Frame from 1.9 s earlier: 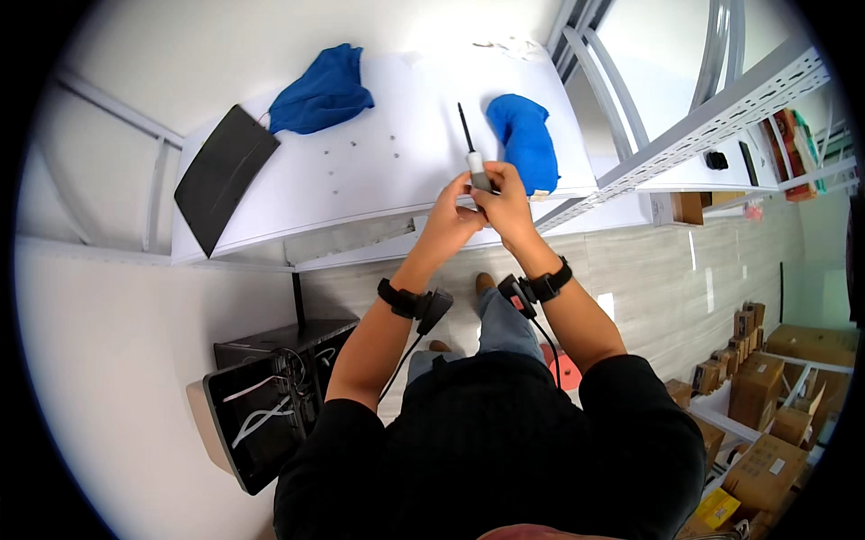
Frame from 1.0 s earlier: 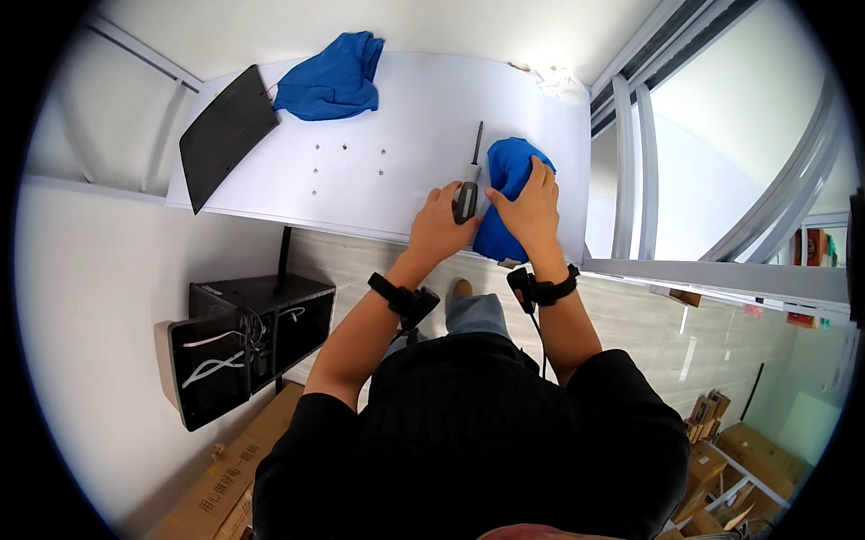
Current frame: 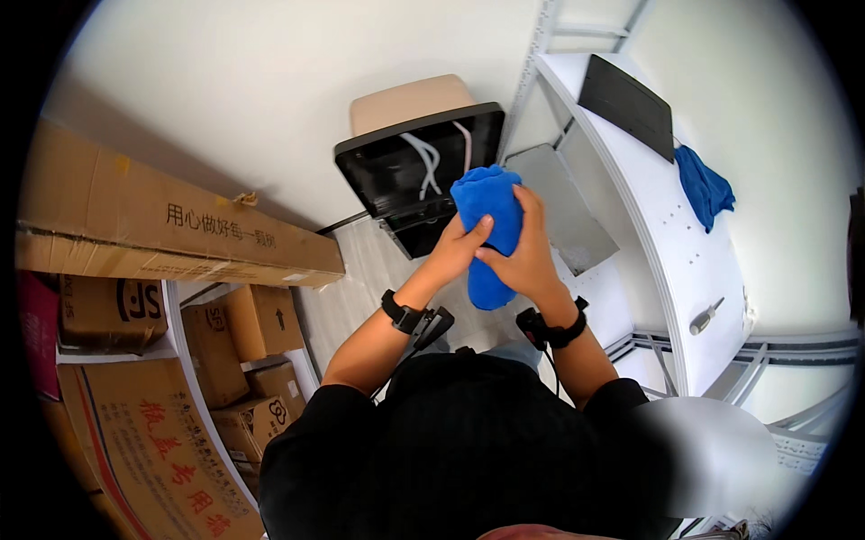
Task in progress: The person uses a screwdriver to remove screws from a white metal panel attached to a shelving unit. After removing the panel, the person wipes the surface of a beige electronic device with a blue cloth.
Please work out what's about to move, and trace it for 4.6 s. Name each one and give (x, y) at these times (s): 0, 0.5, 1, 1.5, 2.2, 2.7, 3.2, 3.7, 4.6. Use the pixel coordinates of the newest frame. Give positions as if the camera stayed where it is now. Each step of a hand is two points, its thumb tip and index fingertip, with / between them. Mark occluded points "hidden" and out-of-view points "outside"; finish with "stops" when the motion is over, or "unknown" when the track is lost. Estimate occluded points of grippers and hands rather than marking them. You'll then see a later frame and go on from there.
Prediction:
rolled bright blue cloth: (491, 229) (455, 112) (424, 118) (361, 147) (445, 116) (446, 117) (454, 96) (373, 123) (388, 105)
left hand: (492, 216)/(498, 201) (344, 165)/(338, 155) (350, 164)/(357, 161) (356, 175)/(358, 168) (354, 169)/(354, 162) (352, 170)/(352, 161) (360, 151)/(363, 152) (367, 154)/(367, 152) (371, 156)/(368, 156)
right hand: (490, 246)/(519, 186) (467, 124)/(456, 81) (433, 139)/(408, 111) (366, 166)/(344, 144) (455, 135)/(438, 107) (463, 137)/(445, 108) (451, 110)/(462, 80) (374, 145)/(369, 130) (387, 117)/(393, 98)

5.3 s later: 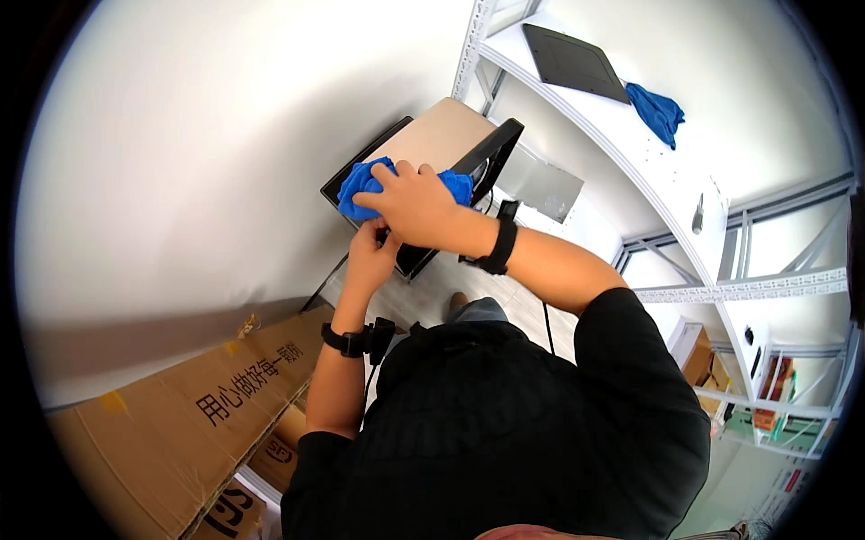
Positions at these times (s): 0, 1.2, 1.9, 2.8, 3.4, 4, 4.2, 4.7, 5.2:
rolled bright blue cloth: (378, 188) (471, 127) (414, 182) (392, 209) (490, 121) (475, 221) (449, 220) (434, 217) (425, 222)
left hand: (400, 227)/(389, 231) (403, 228)/(395, 232) (369, 231)/(376, 235) (362, 245)/(368, 234) (379, 235)/(384, 234) (376, 232)/(376, 226) (390, 220)/(386, 210) (393, 213)/(391, 207) (393, 213)/(391, 211)
right hand: (389, 216)/(365, 197) (474, 142)/(464, 116) (437, 203)/(411, 184) (404, 231)/(384, 218) (501, 138)/(489, 116) (505, 227)/(488, 205) (471, 237)/(451, 217) (447, 215)/(427, 201) (436, 222)/(415, 204)

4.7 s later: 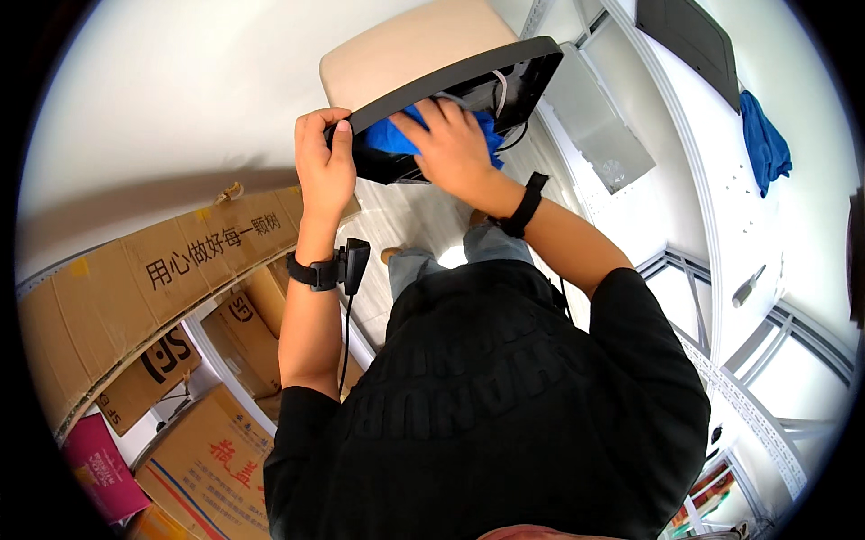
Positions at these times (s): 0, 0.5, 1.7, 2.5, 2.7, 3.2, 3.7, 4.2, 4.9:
rolled bright blue cloth: (406, 135) (394, 137) (425, 121) (404, 128) (397, 133) (403, 128) (396, 132) (435, 151) (513, 133)
left hand: (343, 121)/(345, 113) (343, 122)/(345, 118) (341, 124)/(341, 122) (341, 122)/(340, 119) (339, 121)/(338, 118) (339, 123)/(339, 121) (339, 120)/(339, 116) (349, 126)/(348, 124) (474, 125)/(474, 81)
right hand: (426, 137)/(400, 114) (410, 141)/(385, 114) (443, 126)/(414, 97) (424, 138)/(397, 105) (410, 142)/(381, 110) (404, 138)/(406, 100) (393, 144)/(372, 121) (470, 166)/(422, 147) (528, 154)/(528, 111)

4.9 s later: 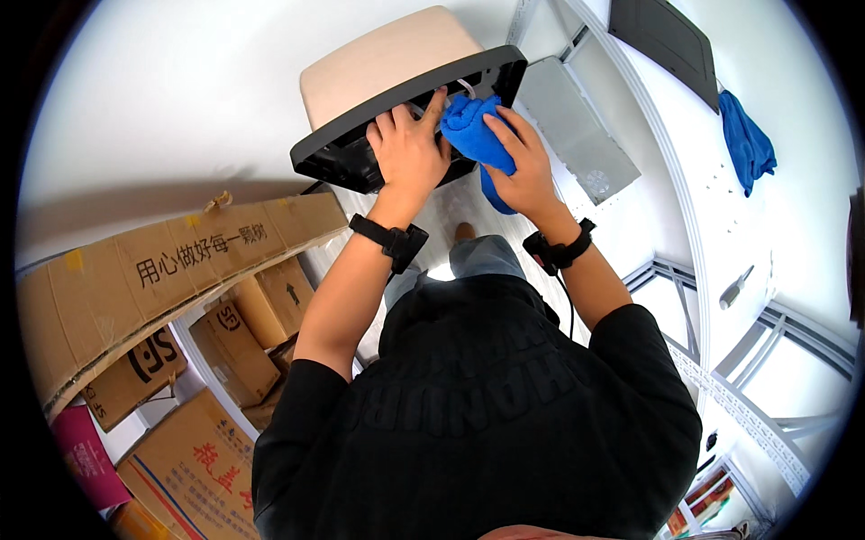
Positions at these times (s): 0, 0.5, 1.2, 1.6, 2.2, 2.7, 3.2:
rolled bright blue cloth: (477, 139) (453, 117) (417, 134) (411, 129) (476, 118) (432, 137) (506, 148)
left hand: (443, 135)/(440, 91) (410, 141)/(397, 113) (392, 157)/(383, 126) (388, 156)/(384, 124) (388, 162)/(388, 126) (390, 164)/(387, 129) (414, 160)/(419, 145)
right hand: (494, 159)/(490, 116) (470, 138)/(455, 97) (430, 138)/(414, 95) (424, 133)/(412, 90) (497, 130)/(468, 89) (452, 146)/(424, 100) (521, 161)/(512, 116)

